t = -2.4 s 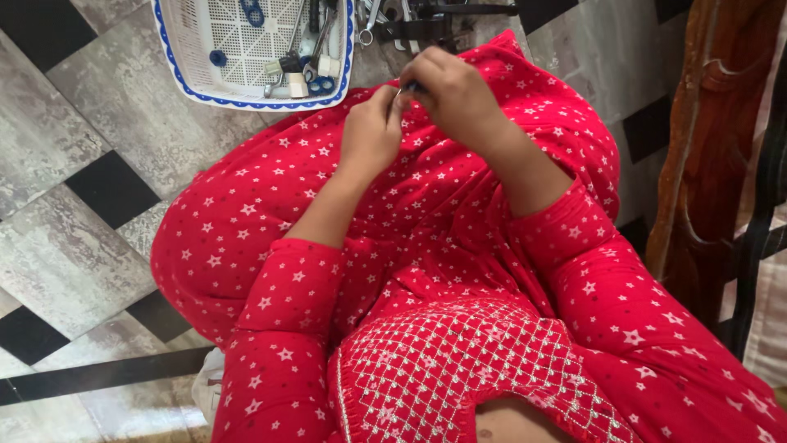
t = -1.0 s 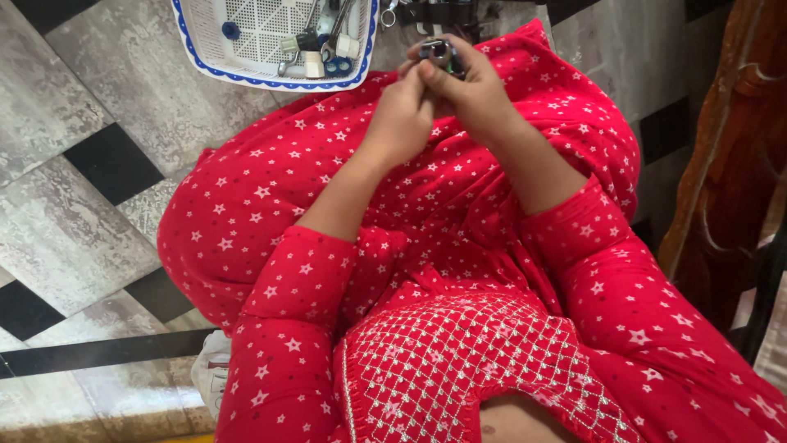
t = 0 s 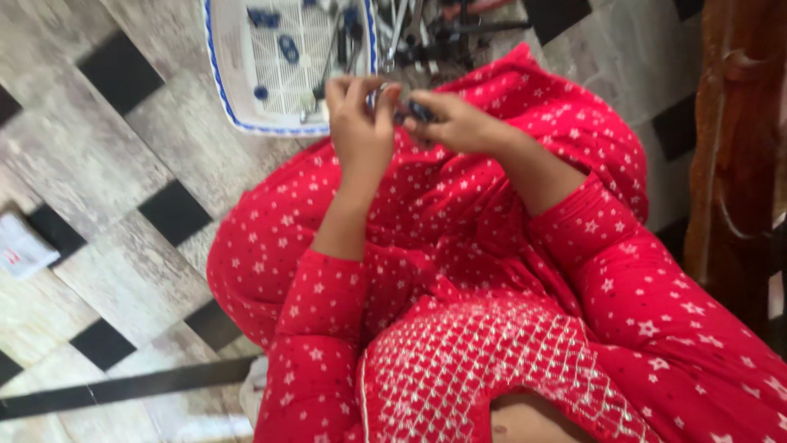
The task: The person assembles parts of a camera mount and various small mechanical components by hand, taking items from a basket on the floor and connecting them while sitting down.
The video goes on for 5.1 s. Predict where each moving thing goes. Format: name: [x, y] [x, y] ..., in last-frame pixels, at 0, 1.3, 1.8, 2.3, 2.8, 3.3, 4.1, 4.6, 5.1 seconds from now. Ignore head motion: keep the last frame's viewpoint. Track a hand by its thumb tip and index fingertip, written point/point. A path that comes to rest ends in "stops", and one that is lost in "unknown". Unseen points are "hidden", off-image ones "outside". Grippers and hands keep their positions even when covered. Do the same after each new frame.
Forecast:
small silver open-ended wrench: [378, 97] [450, 135] [451, 129] [430, 121] [448, 133] [414, 113] [432, 148] [404, 135] [434, 112]
small dark blue and black knob assembly: [417, 112] hidden [474, 103] [470, 89] [470, 89] [436, 129] [441, 151] [433, 147] [485, 78]
left hand: [393, 88]/[382, 86] [443, 145]/[452, 146] [440, 141]/[453, 147] [422, 130]/[438, 131] [439, 143]/[455, 146] [411, 125]/[425, 130] [434, 129]/[428, 117] [393, 109]/[389, 116] [407, 117]/[413, 114]
right hand: [406, 125]/[401, 117] [452, 93]/[444, 113] [481, 57]/[458, 73] [437, 106]/[451, 86] [446, 70]/[454, 93] [425, 106]/[403, 109] [448, 91]/[425, 153] [409, 151]/[414, 165] [458, 73]/[465, 87]

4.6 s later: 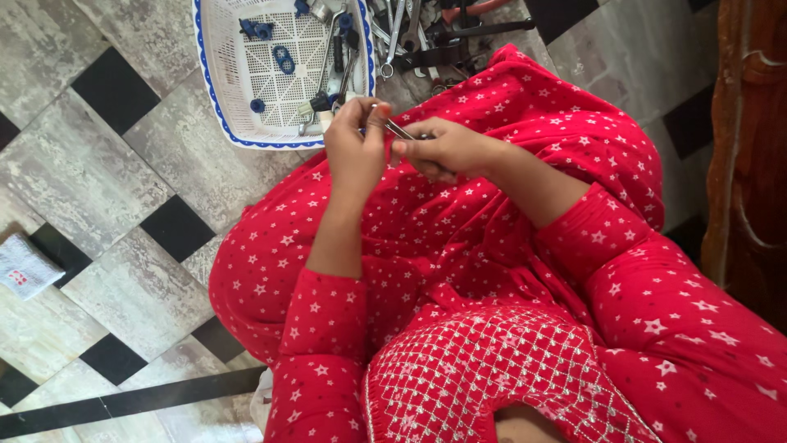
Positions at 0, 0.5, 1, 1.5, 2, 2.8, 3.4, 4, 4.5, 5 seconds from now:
small silver open-ended wrench: [396, 129] [425, 104] [396, 81] [391, 74] [401, 79] [417, 103] [433, 105] [340, 77] [307, 85] [274, 92]
small dark blue and black knob assembly: [425, 140] [477, 65] [465, 55] [392, 109] [405, 110] [433, 72] [453, 59] [497, 35] [502, 24] hidden
left hand: [383, 103]/[380, 110] [397, 111]/[405, 107] [385, 110]/[390, 92] [394, 116]/[385, 78] [400, 128]/[387, 82] [411, 142]/[404, 87] [428, 132]/[432, 101] [340, 97]/[342, 83] [328, 90]/[297, 57] [423, 156]/[409, 109]
right hand: [401, 145]/[408, 160] [448, 62]/[457, 76] [451, 50]/[464, 17] [402, 114]/[390, 99] [417, 102]/[402, 92] [442, 72]/[428, 53] [433, 59]/[443, 57] outside/[489, 19] outside/[498, 8] [501, 24]/[499, 0]

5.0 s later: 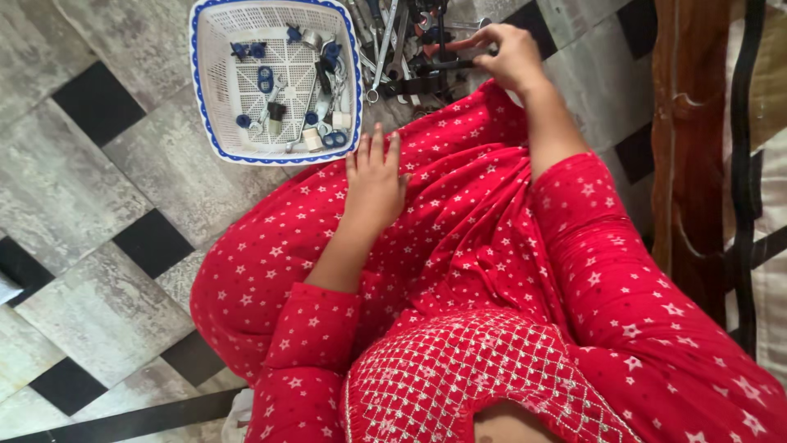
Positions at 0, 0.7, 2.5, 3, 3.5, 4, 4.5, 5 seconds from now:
small dark blue and black knob assembly: hidden hidden [510, 58] [393, 125] [441, 57] [428, 56] [458, 86] [468, 72]
black metal loop frame with brackets: [437, 74] [432, 71] [465, 50] [295, 116] [352, 107] [391, 109] [414, 122] [426, 138]
left hand: [406, 175]/[393, 131] [408, 177]/[391, 134] [428, 157]/[405, 120] [316, 106]/[332, 95] [365, 114]/[374, 122] [389, 133]/[380, 132] [410, 145]/[409, 138] [418, 150]/[423, 158]
right hand: [476, 60]/[474, 40] [427, 87]/[427, 72] [508, 35]/[504, 38] [393, 141]/[377, 113] [441, 40]/[433, 29] [437, 62]/[418, 50] [438, 68]/[434, 77] [490, 62]/[467, 54]

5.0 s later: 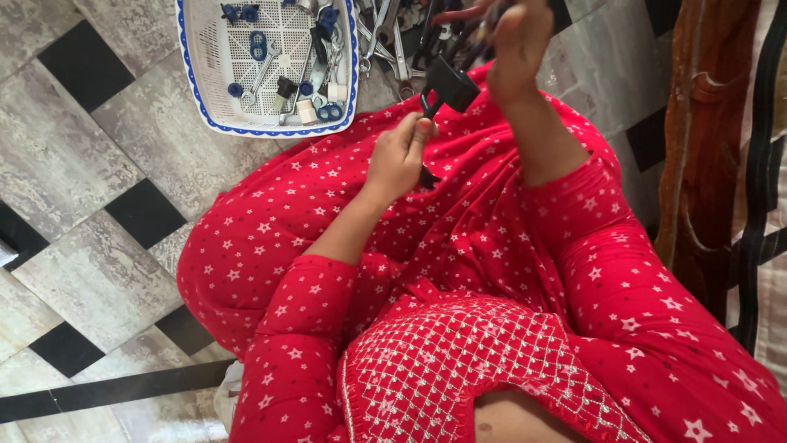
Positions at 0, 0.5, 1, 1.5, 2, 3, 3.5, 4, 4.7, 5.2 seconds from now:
small dark blue and black knob assembly: [484, 33] [459, 47] [425, 86] [405, 118] [393, 96] [406, 81] [427, 23] [362, 126] [368, 107] [383, 99]
black metal loop frame with brackets: [439, 98] [421, 92] [394, 75] [327, 66] [281, 69] [284, 71] [260, 75] [281, 87] [291, 80] [282, 67]
left hand: [426, 119]/[429, 129] [402, 113]/[415, 141] [369, 85]/[406, 100] [313, 72]/[347, 98] [264, 73]/[307, 89] [272, 78]/[314, 94] [256, 77]/[294, 85] [261, 79]/[297, 85] [277, 70]/[313, 84] [283, 64]/[318, 81]
right hand: [509, 21]/[483, 15] outside/[450, 20] [406, 49]/[398, 57] [389, 99]/[367, 89] [399, 85]/[372, 73] [428, 93]/[420, 92] [423, 30]/[432, 1] [366, 130]/[349, 112] [372, 120]/[358, 102] [396, 116]/[382, 102]

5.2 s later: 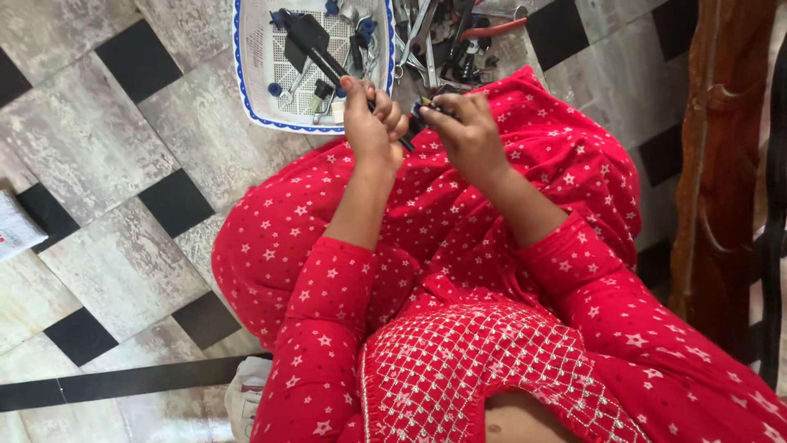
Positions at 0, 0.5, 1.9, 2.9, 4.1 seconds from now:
small dark blue and black knob assembly: [424, 111] [425, 102] [418, 116] [488, 93] [481, 115]
black metal loop frame with brackets: [341, 81] [339, 78] [368, 74] [435, 87] [448, 108]
left hand: [341, 80]/[369, 95] [334, 81]/[363, 94] [364, 73]/[390, 83] [428, 109]/[425, 103] [437, 123]/[432, 113]
right hand: [434, 126]/[423, 113] [437, 118]/[425, 103] [417, 129]/[415, 102] [485, 93]/[489, 74] [467, 118]/[458, 87]

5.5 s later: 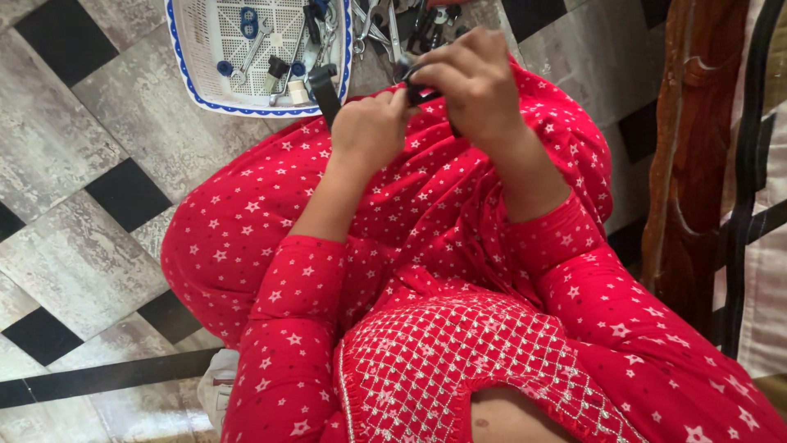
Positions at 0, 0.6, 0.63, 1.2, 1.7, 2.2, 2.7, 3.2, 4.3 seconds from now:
small dark blue and black knob assembly: [424, 89] [425, 83] [425, 83] [426, 79] [406, 70] [485, 21] [458, 45] [411, 73] [452, 55]
black metal loop frame with brackets: [412, 89] [406, 80] [406, 79] [401, 72] [391, 76] [403, 76] [384, 73] [392, 74] [410, 85]
left hand: [411, 106]/[398, 102] [391, 101]/[390, 94] [392, 101]/[390, 94] [390, 100]/[387, 91] [391, 104]/[390, 96] [389, 96]/[384, 80] [383, 81]/[365, 82] [385, 87]/[374, 80] [411, 90]/[395, 82]
right hand: [432, 74]/[423, 72] [426, 84]/[422, 73] [421, 87]/[417, 77] [415, 77]/[422, 65] [418, 79]/[411, 44] [481, 37]/[482, 11] [453, 63]/[456, 41] [425, 102]/[429, 73] [485, 44]/[458, 61]

